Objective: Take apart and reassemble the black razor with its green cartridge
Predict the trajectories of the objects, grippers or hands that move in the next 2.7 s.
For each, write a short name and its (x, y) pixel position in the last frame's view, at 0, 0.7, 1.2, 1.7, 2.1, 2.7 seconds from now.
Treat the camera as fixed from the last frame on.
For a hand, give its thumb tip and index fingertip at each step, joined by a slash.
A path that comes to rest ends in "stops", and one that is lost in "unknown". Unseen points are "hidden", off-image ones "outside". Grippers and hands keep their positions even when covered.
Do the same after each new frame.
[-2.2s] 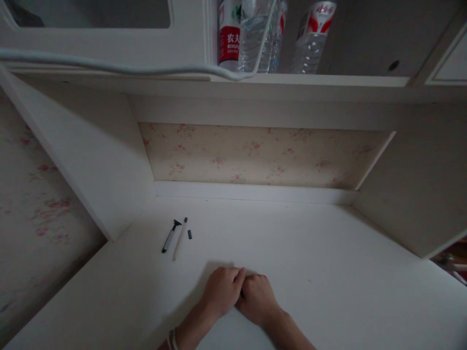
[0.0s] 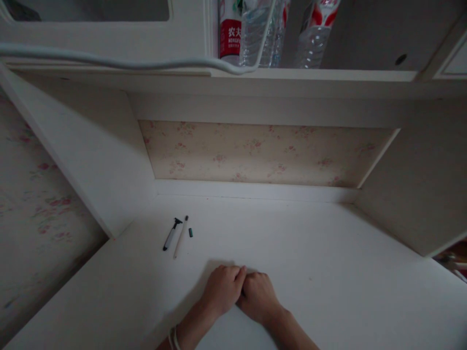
left hand: (246, 266)/(243, 283) (246, 266)/(242, 283) (245, 267)/(242, 285) (246, 267)/(242, 284) (244, 266)/(241, 283) (180, 229)/(175, 235)
right hand: (240, 289)/(239, 291) (240, 288)/(239, 291) (240, 288)/(238, 291) (239, 288)/(238, 291) (240, 287)/(238, 291) (233, 271)/(239, 290)

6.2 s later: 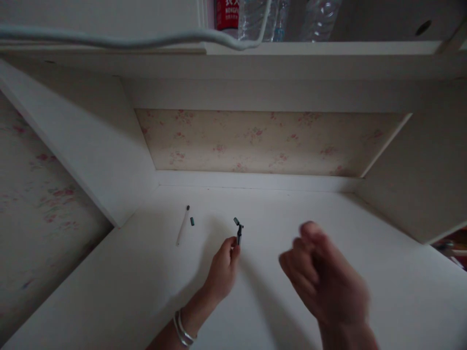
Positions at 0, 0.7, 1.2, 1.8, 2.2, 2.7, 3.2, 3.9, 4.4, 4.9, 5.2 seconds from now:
black and silver razor handle: (239, 241) (248, 248) (242, 260) (236, 260) (239, 260) (244, 255) (245, 256) (247, 242) (237, 246) (231, 247) (231, 247)
green razor cartridge: (238, 223) (249, 225) (238, 237) (233, 245) (223, 230) (222, 231) (223, 232) (225, 232) (230, 235) stops
left hand: (239, 247)/(240, 243) (247, 251)/(248, 267) (226, 238)/(237, 235) (226, 248)/(236, 240) (218, 235)/(226, 230) (218, 235)/(225, 230) (218, 235)/(225, 230) (219, 236)/(229, 232) (233, 242)/(231, 231) (232, 243)/(225, 231) (230, 244)/(229, 234)
right hand: (305, 236)/(296, 253) (247, 235)/(242, 246) (244, 245)/(240, 263) (238, 252)/(240, 270) (241, 247)/(239, 265) (249, 244)/(238, 245) (250, 244)/(240, 243) (245, 240)/(245, 239) (240, 241)/(238, 245) (242, 235)/(239, 242) (235, 242)/(236, 239)

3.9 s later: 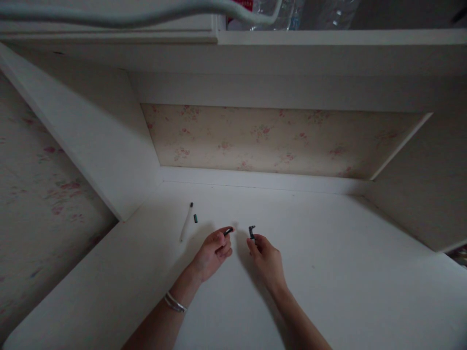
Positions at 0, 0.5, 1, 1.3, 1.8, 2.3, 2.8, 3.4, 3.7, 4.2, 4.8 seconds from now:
black and silver razor handle: (253, 242) (241, 246) (234, 248) stops
green razor cartridge: (228, 230) (233, 234) (231, 235) (232, 236) (235, 240) (266, 234) (302, 233) (285, 229) (246, 241) (239, 241) (238, 242)
left hand: (223, 234)/(233, 231) (237, 241)/(235, 230) (236, 242)/(228, 229) (233, 243)/(232, 232) (232, 246)/(234, 235) (241, 249)/(234, 231) (241, 248)/(235, 233) (239, 243)/(240, 241) (243, 247)/(244, 236) (238, 245)/(243, 239) (236, 245)/(240, 243)
right hand: (249, 239)/(248, 238) (244, 240)/(241, 244) (246, 234)/(242, 241) (239, 241)/(239, 238) (236, 243)/(235, 240) (266, 236)/(264, 235) (300, 233)/(299, 236) (285, 232)/(282, 229) (251, 246)/(242, 240) (244, 247)/(236, 239) (244, 248)/(237, 237)

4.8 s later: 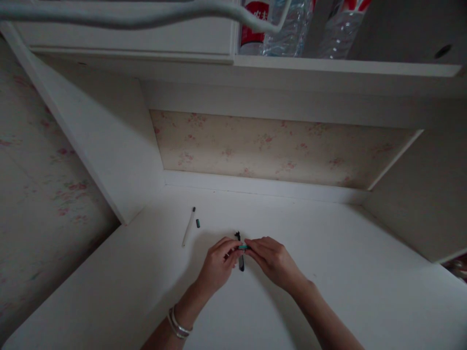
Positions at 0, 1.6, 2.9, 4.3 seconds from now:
green razor cartridge: (243, 248) (225, 234) (233, 238) (232, 240)
white toothbrush: (189, 227) hidden (243, 256) (245, 258)
left hand: (241, 251)/(244, 248) (220, 239)/(223, 234) (227, 242)/(231, 239) (231, 243)/(232, 240)

